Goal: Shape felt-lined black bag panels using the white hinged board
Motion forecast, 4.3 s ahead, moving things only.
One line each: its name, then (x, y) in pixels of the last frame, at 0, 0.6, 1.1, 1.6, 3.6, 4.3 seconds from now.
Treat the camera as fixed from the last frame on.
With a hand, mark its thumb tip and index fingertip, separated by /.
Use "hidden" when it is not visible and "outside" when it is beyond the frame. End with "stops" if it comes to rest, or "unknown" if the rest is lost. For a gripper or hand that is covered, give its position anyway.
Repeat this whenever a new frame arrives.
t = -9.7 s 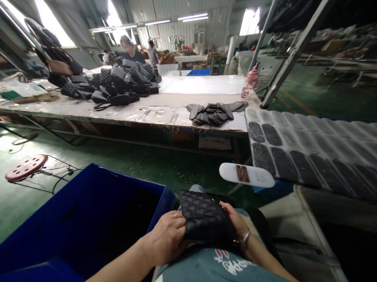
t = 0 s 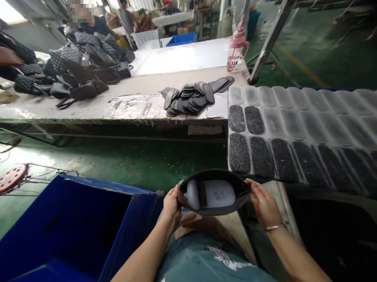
black quilted bag shell: (213, 192) (210, 187) (206, 192) (205, 193) (203, 198) (202, 198)
left hand: (176, 184)/(180, 187) (175, 182)/(175, 184) (173, 185)/(179, 188) (169, 184)/(178, 187) (175, 185)/(169, 195) (173, 188)/(164, 197)

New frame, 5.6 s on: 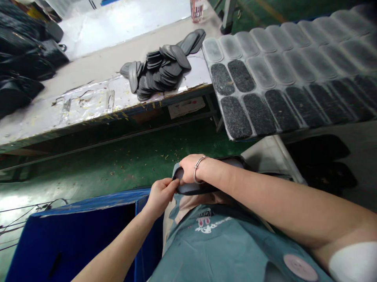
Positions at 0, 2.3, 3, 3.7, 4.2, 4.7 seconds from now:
left hand: (180, 179)/(174, 194) (177, 182)/(172, 191) (179, 183)/(175, 193) (180, 184)/(175, 198) (194, 191)/(200, 213) (177, 183)/(173, 199)
right hand: (181, 185)/(185, 175) (247, 153)/(243, 168) (251, 173)/(261, 184) (255, 164)/(236, 170) unknown

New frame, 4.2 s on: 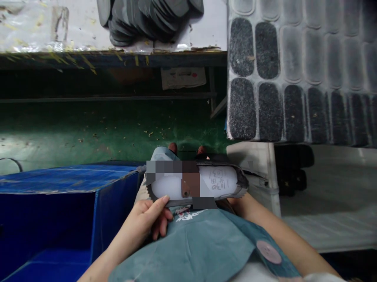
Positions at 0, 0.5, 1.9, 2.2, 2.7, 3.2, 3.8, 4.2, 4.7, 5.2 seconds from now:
left hand: (170, 197)/(172, 223) (149, 186)/(141, 202) (150, 191)/(144, 205) (150, 188)/(141, 205) (149, 185)/(142, 201) (150, 184)/(143, 199) (159, 189)/(150, 185) (161, 184)/(157, 171) (164, 182)/(163, 171) (155, 191)/(149, 209)

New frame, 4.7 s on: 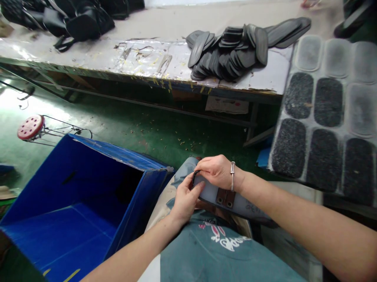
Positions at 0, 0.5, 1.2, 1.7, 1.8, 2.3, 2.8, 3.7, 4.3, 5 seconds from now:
black quilted bag shell: (231, 197) (227, 200) (222, 198) (222, 197) (223, 197) (221, 198) (225, 197) stops
left hand: (205, 182)/(203, 173) (195, 186)/(185, 199) (195, 185)/(185, 197) (196, 192)/(190, 204) (195, 193)/(189, 203) (197, 191)/(187, 203) (197, 184)/(182, 192) (195, 180)/(182, 188) (198, 172)/(188, 178) (199, 189)/(183, 197)
right hand: (198, 171)/(194, 175) (198, 184)/(192, 165) (196, 189)/(193, 170) (199, 188)/(194, 160) (199, 188)/(194, 160) (198, 191)/(193, 163) (196, 188)/(199, 157) (199, 189)/(206, 174) (199, 178)/(206, 175) (200, 186)/(204, 173)

